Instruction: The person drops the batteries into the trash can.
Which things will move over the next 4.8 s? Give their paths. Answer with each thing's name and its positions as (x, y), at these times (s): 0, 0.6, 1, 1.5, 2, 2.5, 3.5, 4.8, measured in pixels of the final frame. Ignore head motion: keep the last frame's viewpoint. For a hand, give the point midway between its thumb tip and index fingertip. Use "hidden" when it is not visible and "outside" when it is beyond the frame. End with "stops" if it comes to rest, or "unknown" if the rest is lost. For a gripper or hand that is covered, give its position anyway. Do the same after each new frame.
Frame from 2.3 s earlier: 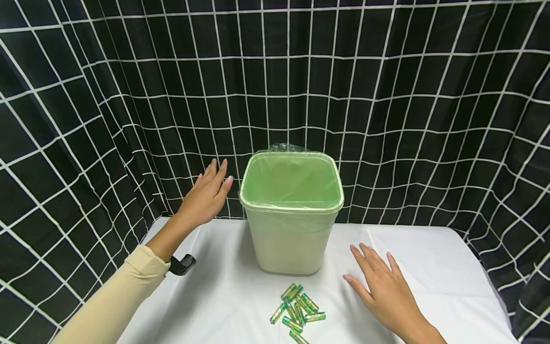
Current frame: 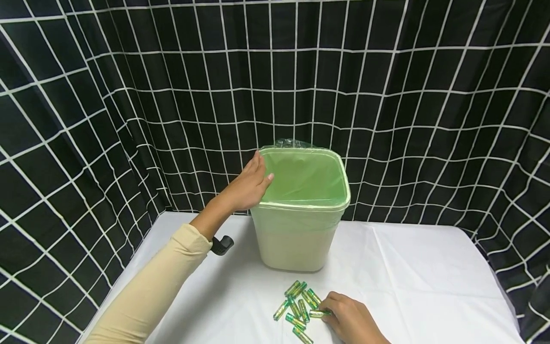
green and gold battery: (320, 314) (321, 303) (321, 289) (321, 271) (317, 252) (314, 233) (308, 191) (298, 186)
right hand: (328, 302) (331, 293) (332, 280) (331, 262) (329, 245) (327, 227) (322, 191) (312, 175)

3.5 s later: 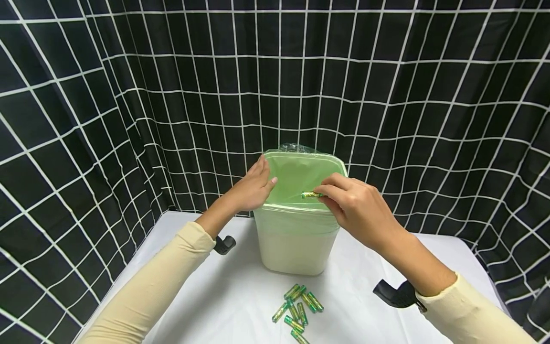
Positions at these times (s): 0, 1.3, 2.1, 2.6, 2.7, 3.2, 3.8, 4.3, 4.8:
right hand: (326, 194) (315, 179) (322, 201) (329, 224) (329, 228) (329, 248) (328, 265) (329, 278) (324, 286)

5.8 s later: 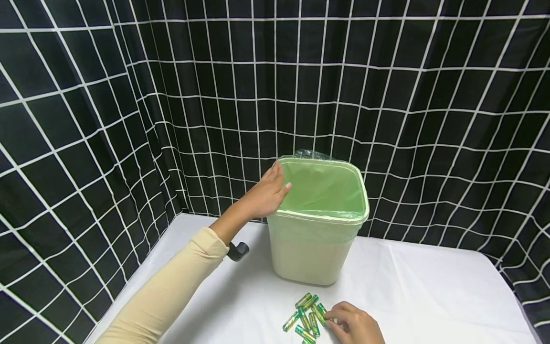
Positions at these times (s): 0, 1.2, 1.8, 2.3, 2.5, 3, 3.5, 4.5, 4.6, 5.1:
green and gold battery: (325, 313) (330, 315) (335, 318) (336, 319) (337, 318) (338, 306) (334, 294) (322, 244) (322, 239) (319, 209)
right hand: (332, 307) (340, 308) (345, 310) (346, 310) (347, 307) (346, 297) (341, 284) (335, 238) (336, 233) (331, 208)

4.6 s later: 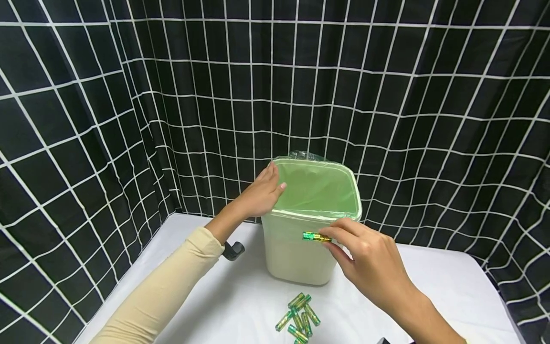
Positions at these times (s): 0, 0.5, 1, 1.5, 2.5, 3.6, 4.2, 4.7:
green and gold battery: (316, 237) (313, 208) (312, 191) (308, 190) hidden hidden hidden hidden
right hand: (329, 233) (324, 208) (325, 191) (320, 191) (321, 222) (314, 291) (314, 309) (311, 316)

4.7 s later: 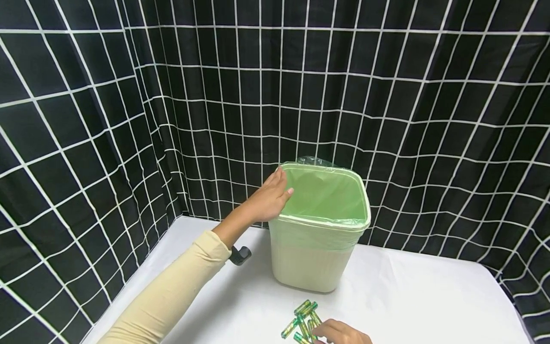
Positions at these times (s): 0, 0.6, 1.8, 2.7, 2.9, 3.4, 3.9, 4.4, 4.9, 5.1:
green and gold battery: (317, 319) (318, 321) (320, 323) (326, 332) (327, 334) (331, 325) (329, 312) (328, 286) (326, 262) (326, 254)
right hand: (318, 324) (324, 325) (330, 322) (335, 325) (336, 325) (338, 315) (339, 302) (339, 278) (337, 254) (337, 247)

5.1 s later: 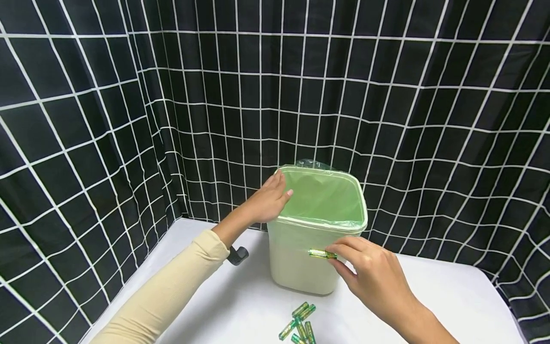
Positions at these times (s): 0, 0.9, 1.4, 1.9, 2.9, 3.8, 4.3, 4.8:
green and gold battery: (323, 254) (320, 214) (318, 200) (318, 194) hidden hidden hidden hidden
right hand: (335, 248) (332, 213) (331, 200) (329, 195) (333, 205) (322, 280) (312, 303) (310, 318)

